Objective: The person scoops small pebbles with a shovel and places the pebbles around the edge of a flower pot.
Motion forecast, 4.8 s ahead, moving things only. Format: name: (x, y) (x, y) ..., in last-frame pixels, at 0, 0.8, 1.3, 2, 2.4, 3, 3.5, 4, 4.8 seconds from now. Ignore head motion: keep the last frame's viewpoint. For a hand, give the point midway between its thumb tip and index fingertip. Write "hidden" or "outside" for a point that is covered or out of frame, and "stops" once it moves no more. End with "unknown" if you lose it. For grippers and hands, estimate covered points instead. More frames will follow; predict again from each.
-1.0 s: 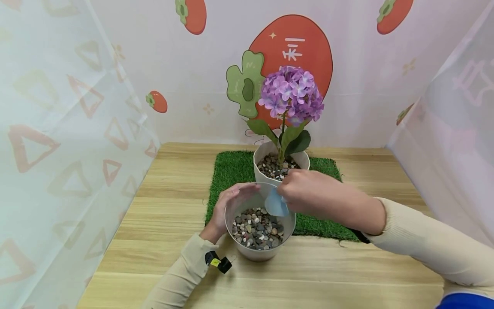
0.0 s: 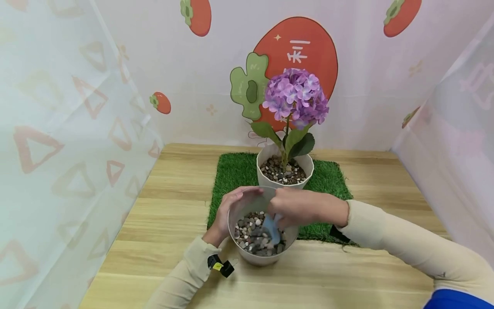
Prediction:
light blue garden shovel: hidden (267, 228) (271, 225) (286, 213) (295, 209) (312, 196) (315, 182) (305, 173) (299, 176)

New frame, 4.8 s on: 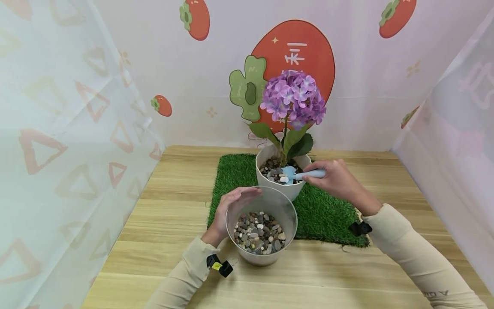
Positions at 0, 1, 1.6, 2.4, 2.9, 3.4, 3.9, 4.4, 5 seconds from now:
light blue garden shovel: (297, 176) (300, 171) (305, 168) (286, 195) (273, 208) (265, 209) (267, 212) (264, 224) (261, 225)
right hand: (301, 176) (306, 171) (313, 169) (294, 196) (281, 208) (275, 209) (274, 216) (261, 226) (263, 228)

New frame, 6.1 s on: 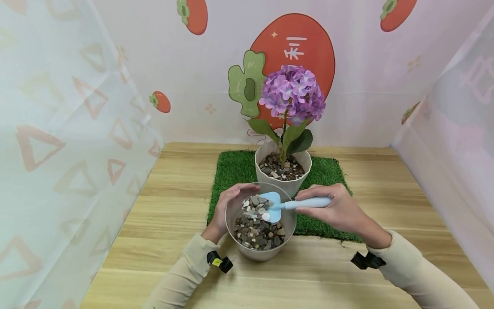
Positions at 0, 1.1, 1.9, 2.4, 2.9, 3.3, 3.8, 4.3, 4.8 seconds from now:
light blue garden shovel: (284, 205) (327, 178) (339, 174) (336, 170) (336, 166) (336, 162) (332, 156) (315, 161) (293, 186)
right hand: (294, 208) (342, 183) (346, 176) (343, 169) (342, 166) (340, 163) (337, 159) (326, 166) (301, 189)

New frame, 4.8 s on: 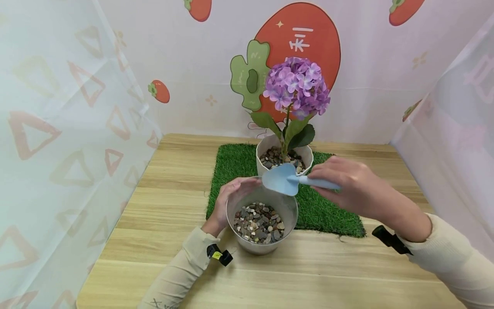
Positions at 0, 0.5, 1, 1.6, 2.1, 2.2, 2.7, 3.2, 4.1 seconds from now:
light blue garden shovel: (297, 180) (275, 200) (257, 202) (262, 224) (264, 226) (264, 225) (268, 220) (279, 205) (307, 185)
right hand: (305, 184) (288, 200) (266, 208) (265, 226) (266, 225) (268, 225) (275, 219) (290, 205) (323, 187)

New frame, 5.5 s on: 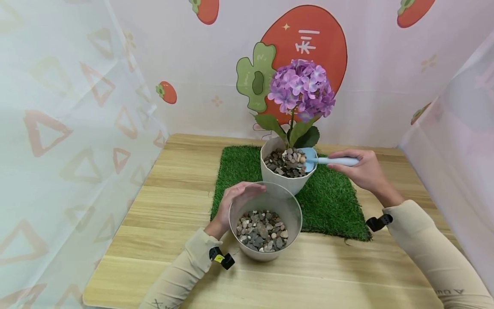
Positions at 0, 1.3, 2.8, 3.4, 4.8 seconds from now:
light blue garden shovel: (320, 160) (321, 156) (275, 207) hidden (266, 225)
right hand: (328, 162) (333, 160) (287, 208) (278, 220) (267, 226)

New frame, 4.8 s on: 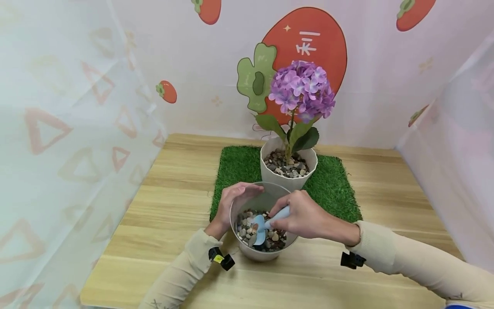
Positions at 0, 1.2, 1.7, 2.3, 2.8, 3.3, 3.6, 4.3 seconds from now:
light blue garden shovel: (266, 225) (290, 208) (304, 198) (327, 175) (335, 172) (331, 171) (322, 169) (305, 161)
right hand: (267, 226) (301, 207) (317, 198) (339, 176) (345, 171) (339, 169) (328, 165) (308, 160)

